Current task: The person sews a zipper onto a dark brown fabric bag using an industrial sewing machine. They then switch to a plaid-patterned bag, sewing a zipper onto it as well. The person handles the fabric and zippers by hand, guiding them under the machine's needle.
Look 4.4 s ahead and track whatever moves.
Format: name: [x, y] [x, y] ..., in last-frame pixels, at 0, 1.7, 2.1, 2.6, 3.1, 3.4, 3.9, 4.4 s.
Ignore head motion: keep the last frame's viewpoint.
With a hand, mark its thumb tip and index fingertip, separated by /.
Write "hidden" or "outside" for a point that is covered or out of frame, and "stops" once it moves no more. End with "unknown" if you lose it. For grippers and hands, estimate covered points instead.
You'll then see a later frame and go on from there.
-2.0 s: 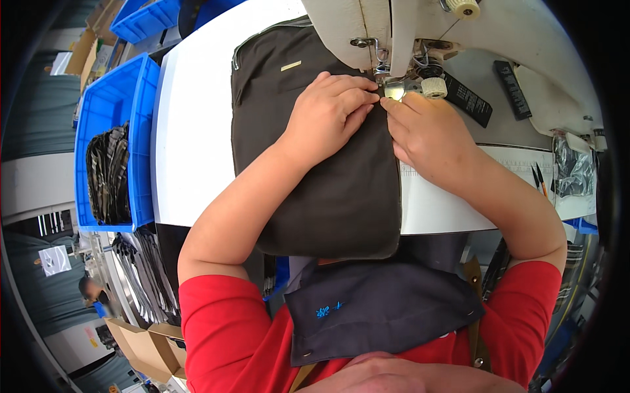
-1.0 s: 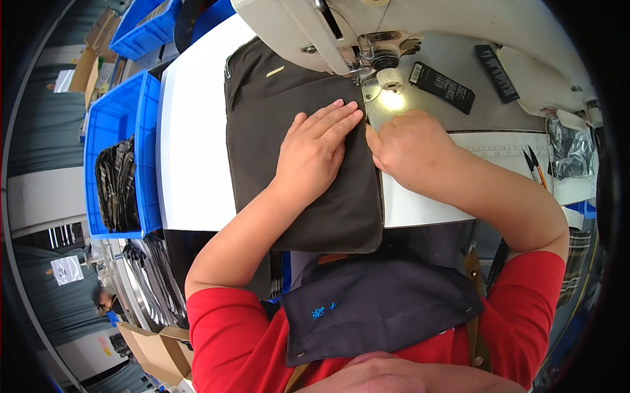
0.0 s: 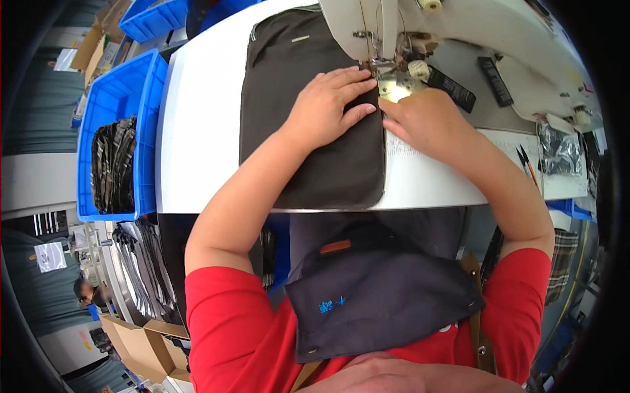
fabric bag panel, plaid with dark brown lining: [311, 108] [302, 119] [305, 113] [308, 117] [312, 117] [312, 113] [311, 103] [310, 84]
left hand: [367, 107]/[373, 82] [356, 156]/[350, 158] [357, 153]/[352, 152] [320, 178]/[340, 153] [319, 204]/[329, 170] [360, 176]/[374, 151] [365, 176]/[379, 149] [364, 143]/[377, 117]
right hand: [386, 122]/[395, 110] [370, 162]/[374, 160] [370, 156]/[374, 151] [384, 187]/[385, 180] [378, 198]/[376, 188] [380, 200]/[376, 187] [386, 208]/[378, 191] [387, 185]/[381, 161]

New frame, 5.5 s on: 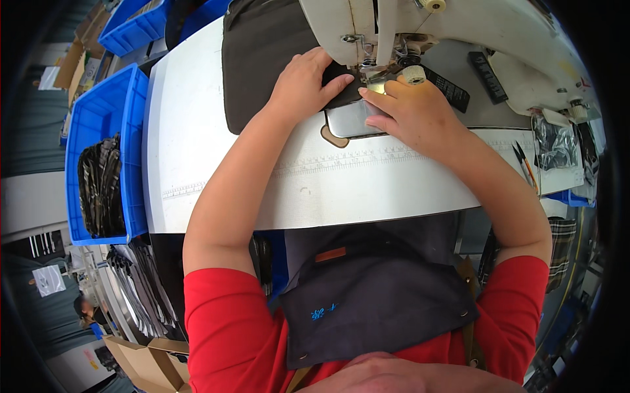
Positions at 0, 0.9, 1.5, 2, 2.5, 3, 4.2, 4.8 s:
fabric bag panel, plaid with dark brown lining: [281, 54] [274, 82] [271, 105] [265, 124] [264, 124] [249, 120] [272, 185] [223, 165]
left hand: [346, 77]/[336, 60] [345, 110]/[360, 89] [361, 116]/[357, 82] [346, 112]/[358, 89] [354, 103]/[359, 82] [361, 98]/[361, 77] [334, 228]/[353, 190] [137, 227]/[133, 215]
right hand: [372, 124]/[367, 94] [374, 123]/[379, 102] [378, 120]/[379, 104] [382, 112]/[375, 100] [384, 110]/[377, 98] [388, 101]/[383, 92] [379, 131]/[373, 101] [343, 157]/[351, 117]

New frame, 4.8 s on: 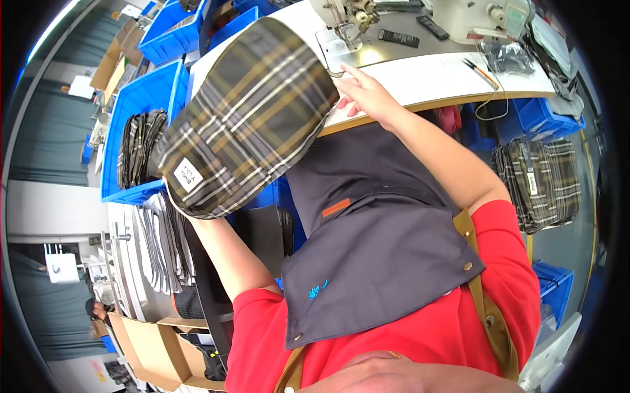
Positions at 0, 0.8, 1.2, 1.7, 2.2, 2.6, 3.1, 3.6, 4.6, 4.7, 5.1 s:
fabric bag panel, plaid with dark brown lining: [251, 120] [248, 145] [255, 146] [273, 115] [277, 81] [279, 69] stops
left hand: [171, 173]/[172, 155] [214, 189]/[197, 178] [198, 195]/[184, 190] [286, 107]/[283, 82] [341, 65]/[335, 51] [343, 63]/[336, 49] [330, 72]/[341, 61] [332, 64]/[335, 56] [332, 69]/[343, 60] stops
right hand: [336, 81]/[341, 68] [308, 85]/[306, 82] [313, 91]/[303, 82] [348, 83]/[346, 81] [362, 71]/[354, 65] [363, 63]/[356, 58] [365, 65]/[362, 63] [356, 64]/[350, 58] [365, 67]/[359, 63] [363, 66]/[355, 60] [361, 63]/[352, 56]

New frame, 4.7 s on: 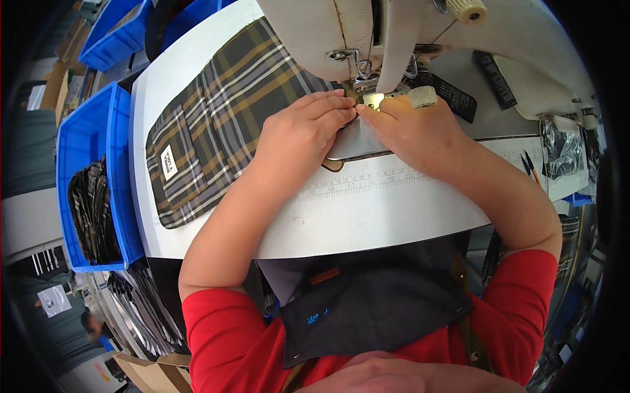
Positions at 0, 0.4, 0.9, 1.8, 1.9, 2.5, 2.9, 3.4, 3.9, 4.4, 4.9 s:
fabric bag panel, plaid with dark brown lining: [242, 122] [241, 117] [241, 119] [247, 133] [247, 132] [246, 139] [249, 146] [250, 140] [250, 140] [250, 148] [245, 147]
orange thread snips: [530, 169] [530, 169] [530, 169] [530, 169] [530, 169] [530, 169] [530, 169] [530, 169] [530, 169] [505, 156] [460, 137]
left hand: [329, 125]/[351, 111] [328, 120]/[348, 107] [330, 119]/[350, 106] [334, 118]/[352, 98] [332, 119]/[351, 99] [333, 117]/[346, 100] [345, 118]/[347, 103] [348, 113]/[353, 102] [347, 117]/[350, 104] [351, 109]/[356, 100] [347, 110]/[353, 98]
right hand: [383, 126]/[372, 116] [380, 122]/[369, 109] [380, 124]/[370, 110] [384, 122]/[369, 104] [384, 123]/[369, 104] [383, 127]/[374, 117] [381, 125]/[381, 121] [387, 125]/[386, 121] [383, 125]/[381, 119] [500, 148]/[506, 133] [461, 133]/[457, 116]

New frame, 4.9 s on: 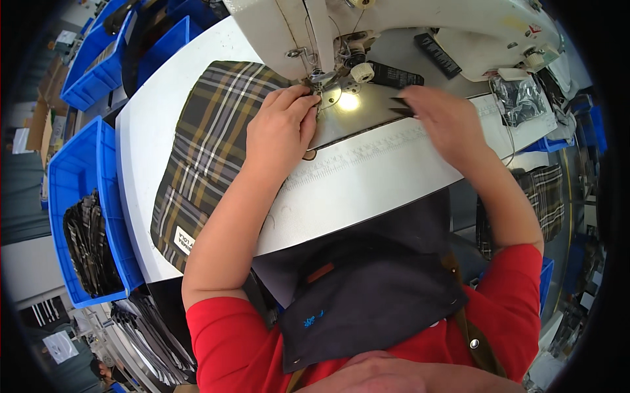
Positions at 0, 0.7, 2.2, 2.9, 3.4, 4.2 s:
fabric bag panel, plaid with dark brown lining: [228, 157] [235, 145] stops
orange thread snips: [411, 108] [340, 101] stops
right hand: [413, 106]/[406, 93] [347, 113]/[341, 97] [345, 107]/[335, 94] [343, 108]/[335, 94] [345, 110]/[339, 96] [341, 108]/[345, 103]

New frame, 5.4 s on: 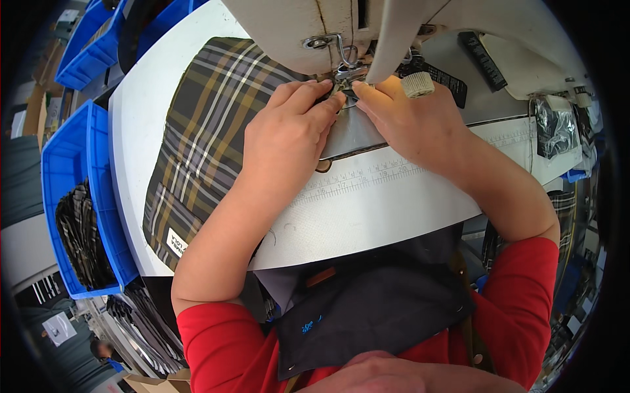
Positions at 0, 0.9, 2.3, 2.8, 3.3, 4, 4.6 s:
fabric bag panel, plaid with dark brown lining: [231, 144] [233, 145] [231, 146] [233, 147] [238, 158] [266, 194] [269, 197]
left hand: [328, 113]/[338, 96] [330, 115]/[337, 96] [327, 115]/[337, 95] [324, 112]/[335, 90] [327, 106]/[332, 90] [346, 114]/[337, 95] [347, 119]/[338, 95]
right hand: [383, 107]/[375, 103] [381, 108]/[379, 108] [375, 103]/[372, 101] [378, 103]/[377, 105] [383, 106]/[381, 105] [384, 107]/[391, 106] [378, 107]/[390, 105]

